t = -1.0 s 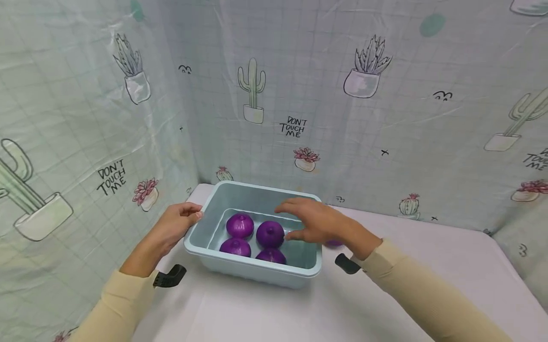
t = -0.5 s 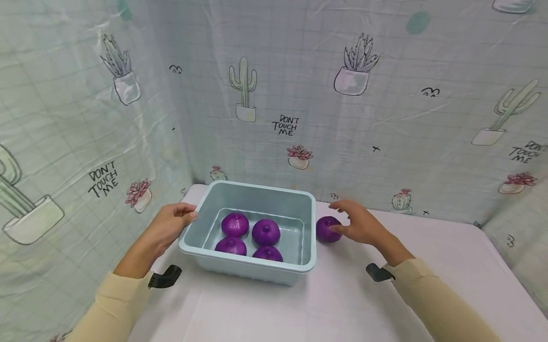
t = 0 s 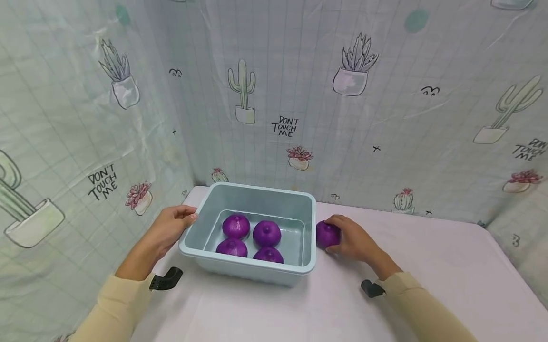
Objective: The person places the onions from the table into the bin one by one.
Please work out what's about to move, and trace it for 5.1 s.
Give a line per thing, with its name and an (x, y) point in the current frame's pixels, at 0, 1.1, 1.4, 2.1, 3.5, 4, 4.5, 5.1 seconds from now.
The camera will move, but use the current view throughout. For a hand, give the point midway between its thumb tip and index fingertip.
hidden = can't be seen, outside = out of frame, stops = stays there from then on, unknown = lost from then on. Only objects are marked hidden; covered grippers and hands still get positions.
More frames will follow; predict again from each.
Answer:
purple onion: (328, 235) (336, 254) (337, 257) (308, 239) (282, 232) (279, 235) (280, 245) (280, 248)
right hand: (325, 237) (335, 257) (337, 263) (310, 247) (289, 227) (276, 231) (277, 241) (291, 248)

